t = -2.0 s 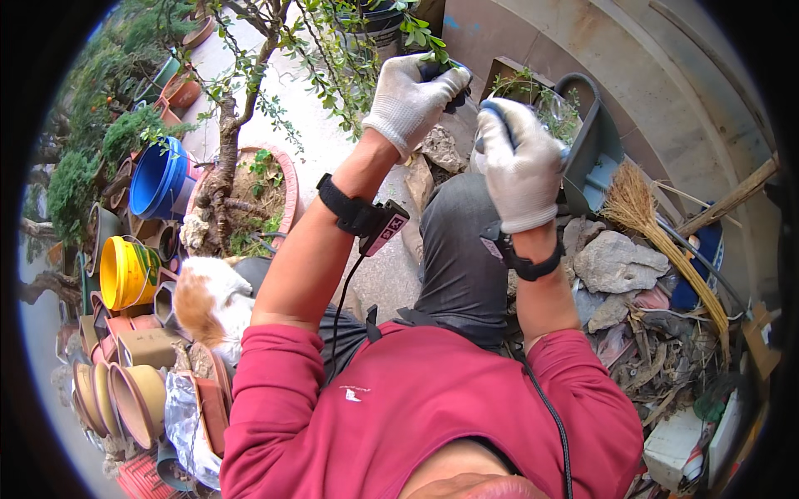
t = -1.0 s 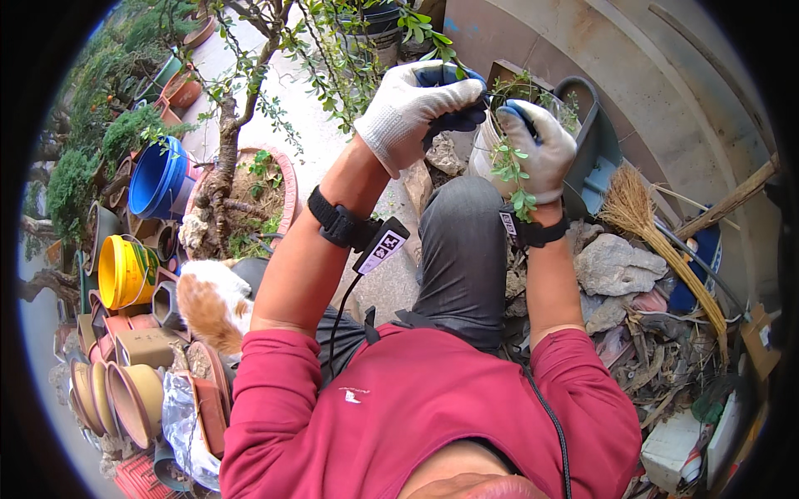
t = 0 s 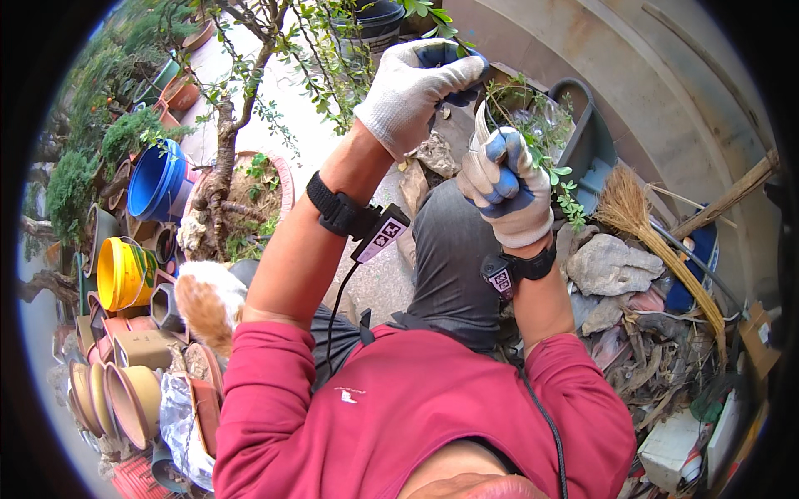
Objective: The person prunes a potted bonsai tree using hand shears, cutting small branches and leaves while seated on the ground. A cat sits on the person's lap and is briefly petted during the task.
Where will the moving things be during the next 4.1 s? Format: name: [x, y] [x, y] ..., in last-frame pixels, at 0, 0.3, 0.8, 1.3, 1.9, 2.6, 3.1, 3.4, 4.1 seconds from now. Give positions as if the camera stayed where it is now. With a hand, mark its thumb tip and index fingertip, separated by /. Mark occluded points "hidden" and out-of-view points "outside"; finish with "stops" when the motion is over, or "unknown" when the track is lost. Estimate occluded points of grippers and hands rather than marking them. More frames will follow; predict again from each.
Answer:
long leafy bonsai branch: [489, 70] [500, 75] [490, 65] [474, 50] [463, 58] [464, 77] [465, 86] [465, 87] [484, 82]
left hand: [478, 64]/[481, 66] [495, 81]/[496, 78] [498, 74]/[496, 82] [491, 70]/[482, 81] [484, 78]/[473, 84] [471, 69]/[479, 93] [487, 102]/[486, 119] [482, 107]/[476, 125] [505, 95]/[497, 121]
right hand: [529, 145]/[496, 156] [521, 141]/[489, 151] [535, 138]/[512, 145] [512, 203]/[441, 206] [495, 156]/[506, 120] [516, 125]/[499, 126] [517, 130]/[499, 133] [508, 132]/[493, 120] [508, 129]/[499, 117]

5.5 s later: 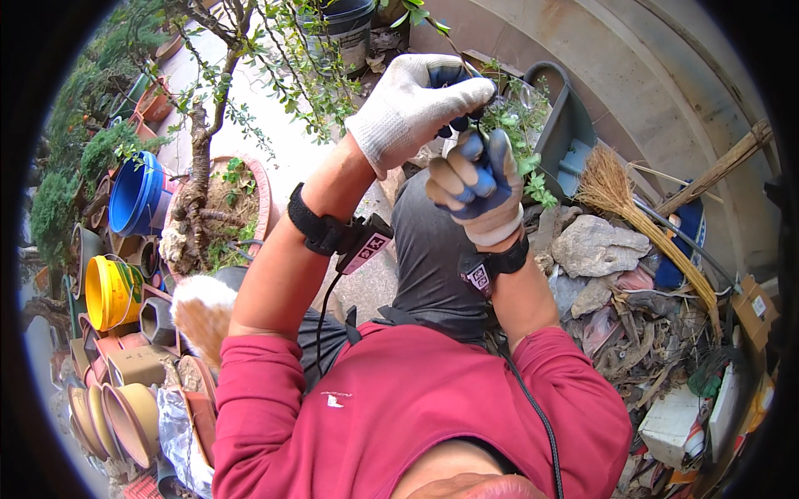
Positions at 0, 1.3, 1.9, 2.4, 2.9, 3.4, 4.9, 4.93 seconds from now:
long leafy bonsai branch: [474, 70] [456, 66] [464, 75] [466, 80] [472, 87] [477, 88] [494, 86] [494, 85]
left hand: [486, 93]/[481, 101] [479, 92]/[464, 105] [479, 95]/[475, 107] [485, 106]/[473, 118] [487, 110]/[481, 121] [491, 105]/[488, 120] [511, 113]/[502, 122] [511, 113]/[502, 121]
right hand: [505, 134]/[474, 148] [479, 145]/[470, 143] [506, 125]/[491, 140] [493, 141]/[501, 131] [497, 147]/[497, 131] [510, 138]/[499, 118] [534, 130]/[498, 119] [533, 129]/[497, 119]

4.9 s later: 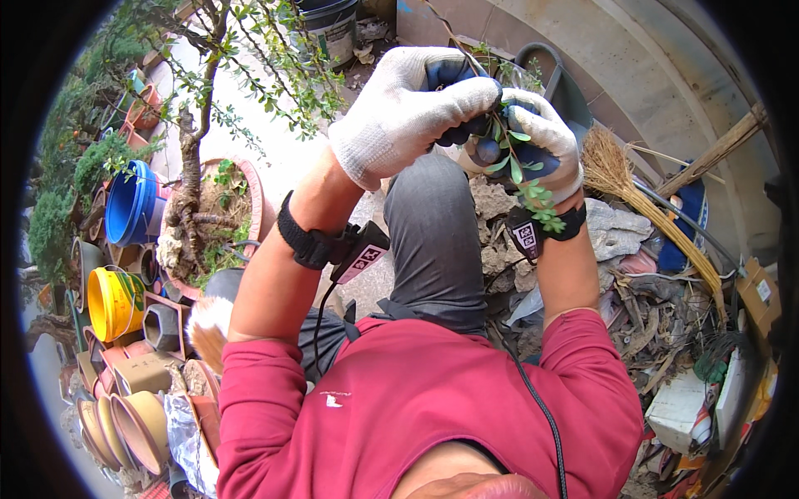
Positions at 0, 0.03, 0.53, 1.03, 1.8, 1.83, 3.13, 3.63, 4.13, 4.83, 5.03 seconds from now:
long leafy bonsai branch: [477, 67] [477, 67] [471, 56] [487, 51] [487, 51] [484, 52] [468, 64] stops
left hand: [496, 95]/[488, 105] [495, 94]/[487, 104] [490, 77]/[483, 98] [514, 72]/[504, 87] [497, 65]/[485, 67] [493, 65]/[481, 66] [482, 79]/[467, 82] stops
right hand: [523, 112]/[484, 102] [522, 111]/[483, 102] [507, 108]/[480, 98] [506, 100]/[521, 93] [478, 99]/[485, 91] [477, 99]/[480, 93] [481, 120]/[492, 96] [494, 118]/[491, 88] [478, 120]/[493, 92] [480, 115]/[488, 100] [479, 123]/[488, 105]

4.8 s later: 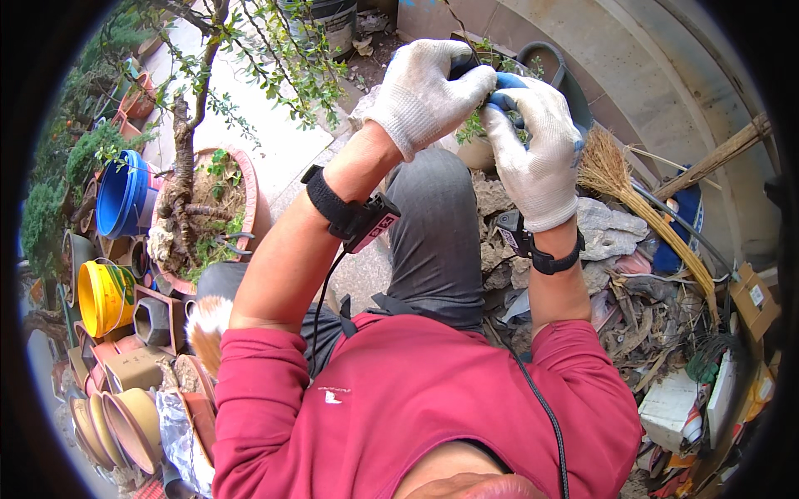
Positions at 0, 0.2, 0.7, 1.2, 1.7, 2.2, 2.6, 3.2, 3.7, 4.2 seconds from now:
long leafy bonsai branch: [478, 60] [479, 60] [481, 58] [482, 59] [481, 59] [485, 63] [485, 63] [486, 65] [480, 59] [489, 8]
left hand: [495, 76]/[477, 79] [496, 75]/[477, 80] [500, 74]/[482, 78] [497, 76]/[481, 82] [499, 80]/[484, 88] [499, 84]/[483, 87] [499, 86]/[483, 88] [500, 86]/[486, 88] [496, 86]/[482, 89] [433, 34]/[426, 15]
right hand: [490, 112]/[500, 97] [489, 119]/[499, 102] [497, 117]/[508, 89] [497, 116]/[501, 96] [498, 116]/[496, 98] [522, 114]/[506, 92] [529, 119]/[524, 94] [503, 121]/[503, 100] [504, 119]/[502, 100] [606, 90]/[610, 68]

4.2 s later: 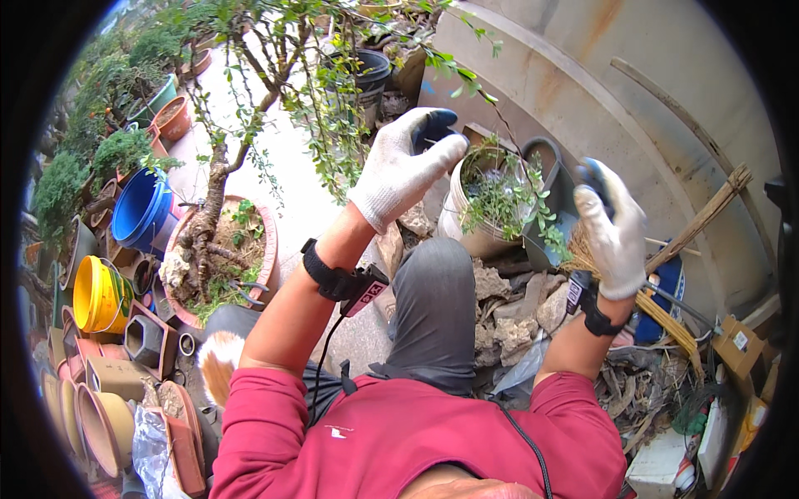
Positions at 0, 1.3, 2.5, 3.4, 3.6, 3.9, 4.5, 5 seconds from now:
long leafy bonsai branch: [502, 122] [481, 93] [486, 101] [425, 26] [419, 39] [406, 39] outside outside
left hand: [458, 143]/[453, 123] [434, 74]/[446, 65] [474, 84]/[477, 80] [404, 160]/[390, 136] [315, 160]/[314, 139] [179, 262]/[191, 248] [212, 282]/[229, 266] [197, 298]/[220, 276]
right hand: [585, 190]/[592, 168] [514, 160]/[519, 108] [535, 163]/[533, 145] [437, 33]/[453, 25] [426, 44]/[437, 43] [412, 48]/[412, 53] outside/[364, 13] outside/[365, 13]

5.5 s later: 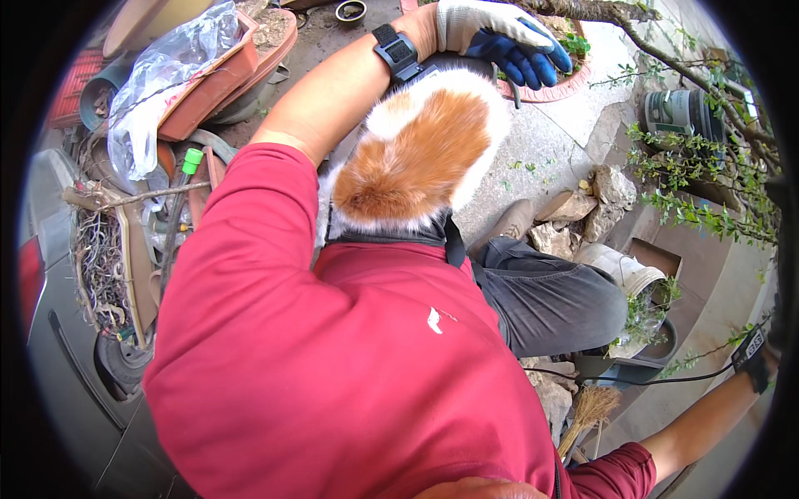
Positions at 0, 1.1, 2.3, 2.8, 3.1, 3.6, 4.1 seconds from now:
left hand: [547, 43]/[561, 63] [537, 38]/[556, 54] [518, 27]/[529, 43] stops

